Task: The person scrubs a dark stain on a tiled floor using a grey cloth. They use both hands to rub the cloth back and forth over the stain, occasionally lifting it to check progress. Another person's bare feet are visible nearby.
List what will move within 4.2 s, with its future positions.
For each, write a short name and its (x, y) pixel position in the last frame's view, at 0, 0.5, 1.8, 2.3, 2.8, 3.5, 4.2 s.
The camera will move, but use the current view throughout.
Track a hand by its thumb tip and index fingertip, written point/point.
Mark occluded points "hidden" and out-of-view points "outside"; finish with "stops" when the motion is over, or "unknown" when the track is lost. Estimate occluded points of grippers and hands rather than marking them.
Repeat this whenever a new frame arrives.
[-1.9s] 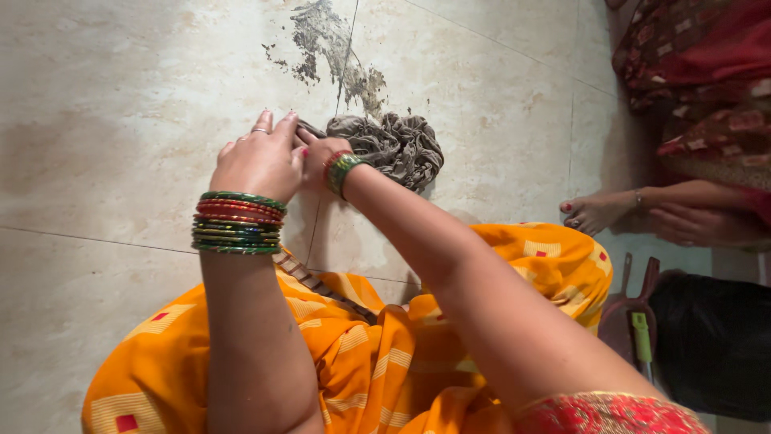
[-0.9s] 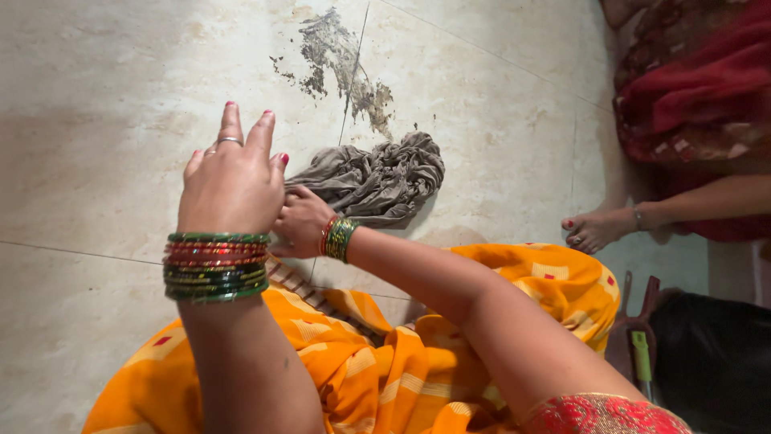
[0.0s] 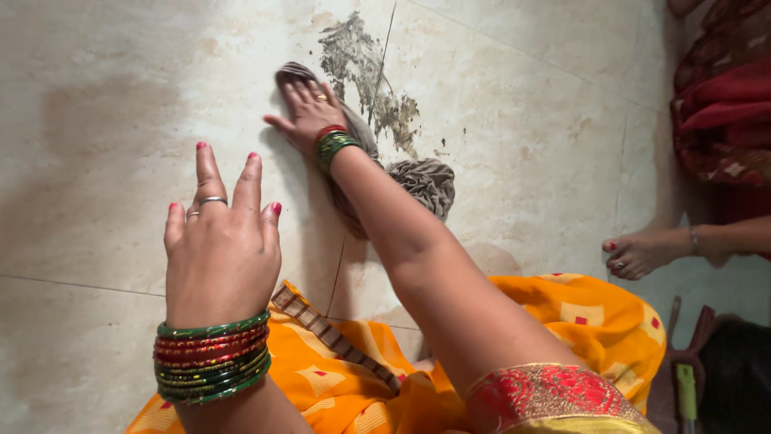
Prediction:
grey cloth: (367, 157) (379, 226) (367, 239) (364, 237) (364, 238) (366, 236) (377, 224)
left hand: (274, 209)/(254, 155) (274, 215)/(254, 158) (288, 211)/(270, 158) (289, 214)/(271, 162) (291, 214)/(274, 162) (284, 220)/(268, 165) (276, 221)/(257, 162)
right hand: (266, 118)/(290, 78) (337, 179)/(367, 143) (307, 196)/(320, 155) (295, 191)/(316, 153) (299, 189)/(317, 153) (295, 186)/(310, 154) (279, 193)/(301, 150)

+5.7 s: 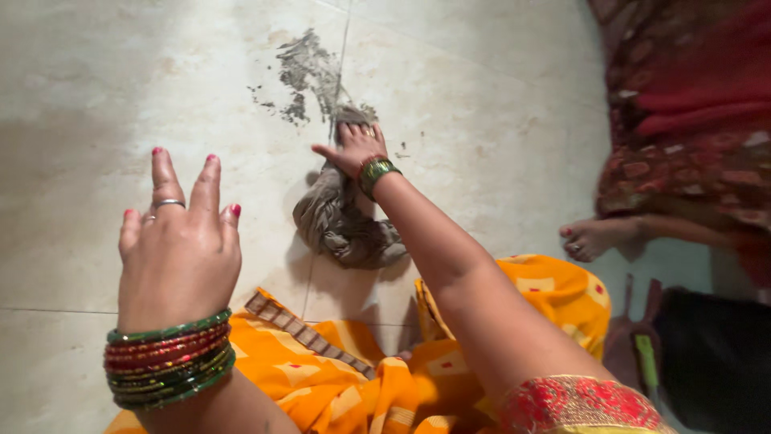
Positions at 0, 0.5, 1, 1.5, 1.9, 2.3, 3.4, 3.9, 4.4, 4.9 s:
grey cloth: (337, 215) (335, 223) (316, 136) (313, 114) (340, 168) (339, 225) (367, 177) (374, 212) (360, 111) (362, 155)
left hand: (233, 211)/(212, 156) (245, 208)/(227, 153) (263, 199)/(248, 150) (265, 195)/(251, 147) (264, 210)/(253, 162) (261, 218)/(249, 169) (274, 212)/(261, 164) (274, 213)/(263, 164) (280, 211)/(269, 164) (281, 218)/(268, 172)
right hand: (313, 145)/(343, 119) (337, 261)/(361, 212) (313, 167)/(341, 127) (324, 148)/(340, 110) (370, 202)/(376, 195) (343, 275)/(348, 259) (347, 212)/(335, 205) (360, 263)/(347, 269) (300, 114)/(290, 102) (307, 203)/(318, 191)

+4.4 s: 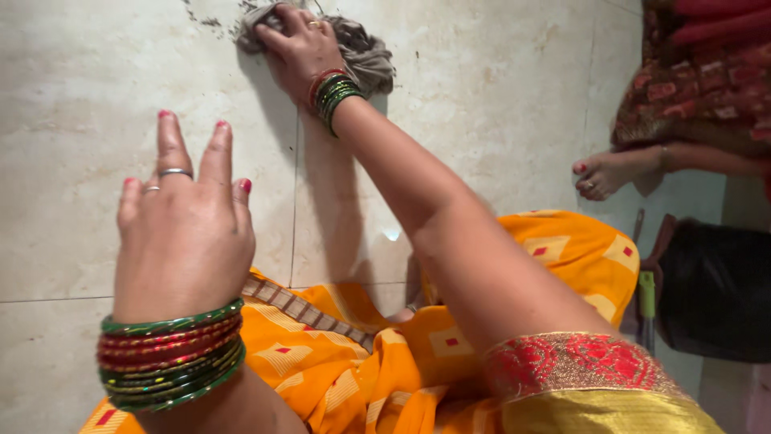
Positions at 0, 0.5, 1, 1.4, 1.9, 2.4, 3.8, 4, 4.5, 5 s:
grey cloth: (343, 51) (347, 107) (359, 117) (359, 123) (357, 124) (363, 128) (371, 123) (369, 126) (361, 129) (363, 123)
left hand: (241, 185)/(221, 124) (242, 194)/(221, 134) (245, 193)/(222, 132) (241, 197)/(220, 136) (245, 194)/(226, 133) (259, 190)/(242, 136) (266, 190)/(251, 133) (260, 188)/(244, 133) (257, 193)/(238, 137) (252, 192)/(230, 138)
right hand: (269, 55)/(256, 39) (284, 166)/(296, 151) (288, 149)/(299, 138) (282, 149)/(293, 136) (279, 144)/(291, 130) (288, 149)/(298, 136) (291, 136)/(293, 127) (293, 137)/(294, 133) (292, 155)/(296, 156) (289, 159)/(294, 155)

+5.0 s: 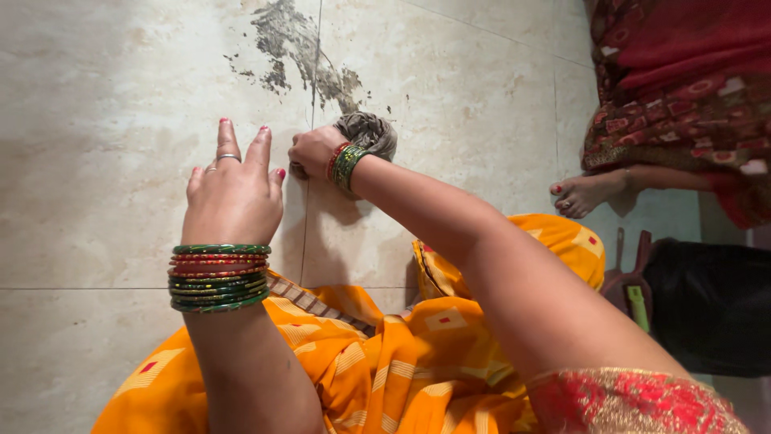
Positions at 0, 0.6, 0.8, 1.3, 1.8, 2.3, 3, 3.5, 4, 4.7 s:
grey cloth: (364, 136) (355, 145) (355, 135) (321, 192) (355, 101) (390, 159) (373, 87) (373, 122) (401, 144) (405, 108)
left hand: (276, 172)/(260, 131) (274, 169)/(259, 125) (269, 169)/(251, 125) (264, 173)/(247, 125) (251, 169)/(231, 124) (260, 182)/(242, 135) (277, 171)/(261, 127) (270, 188)/(257, 144) (324, 205)/(299, 165) (342, 220)/(296, 162)
right hand: (301, 168)/(305, 164) (296, 169)/(296, 168) (286, 148)/(286, 147) (268, 246)/(258, 242) (292, 93)/(292, 68) (333, 187)/(330, 179) (314, 97)/(302, 91) (337, 158)/(336, 157) (381, 174)/(375, 173) (363, 138)/(361, 130)

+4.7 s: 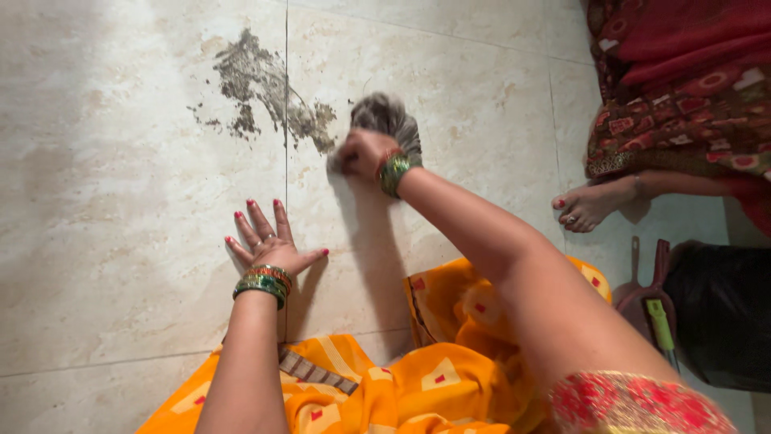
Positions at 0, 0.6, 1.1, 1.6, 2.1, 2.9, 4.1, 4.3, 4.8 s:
grey cloth: (384, 130) (379, 124) (379, 114) (384, 125) (366, 176) (346, 190) (359, 171) (356, 146) (353, 198)
right hand: (343, 167)/(340, 159) (333, 135)/(329, 127) (339, 96)/(335, 90) (340, 136)/(340, 131) (368, 139)/(357, 141) (355, 166)/(374, 137) (362, 151)/(403, 132) (361, 128)/(396, 105) (361, 207)/(375, 166)

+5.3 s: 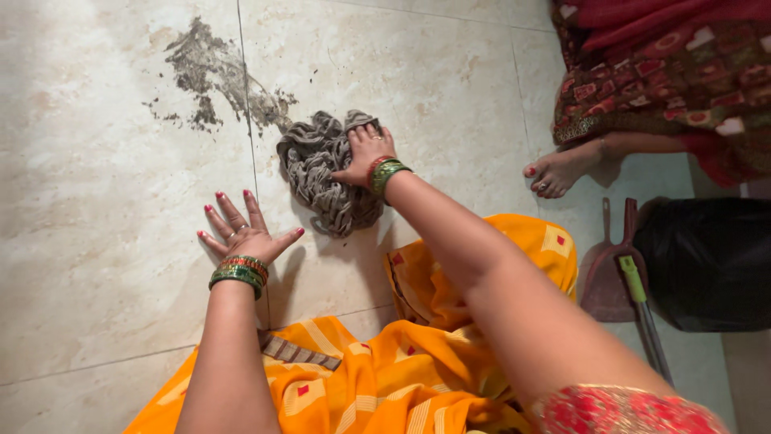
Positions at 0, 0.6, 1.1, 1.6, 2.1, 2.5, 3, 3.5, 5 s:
grey cloth: (325, 172) (327, 193) (322, 191) (325, 191) (327, 140) (315, 132) (333, 181) (273, 111) (285, 186)
left hand: (305, 235)/(245, 191) (306, 238)/(247, 193) (304, 236)/(243, 193) (305, 237)/(244, 193) (305, 238)/(243, 195) (306, 240)/(247, 196) (268, 233)/(237, 197) (269, 221)/(238, 192) (270, 224)/(218, 198)
right hand: (332, 175)/(353, 123) (325, 185)/(333, 133) (313, 178)/(331, 128) (314, 173)/(334, 124) (322, 95)/(370, 61) (244, 140)/(257, 76) (346, 232)/(320, 239) (268, 170)/(266, 164) (322, 215)/(303, 210)

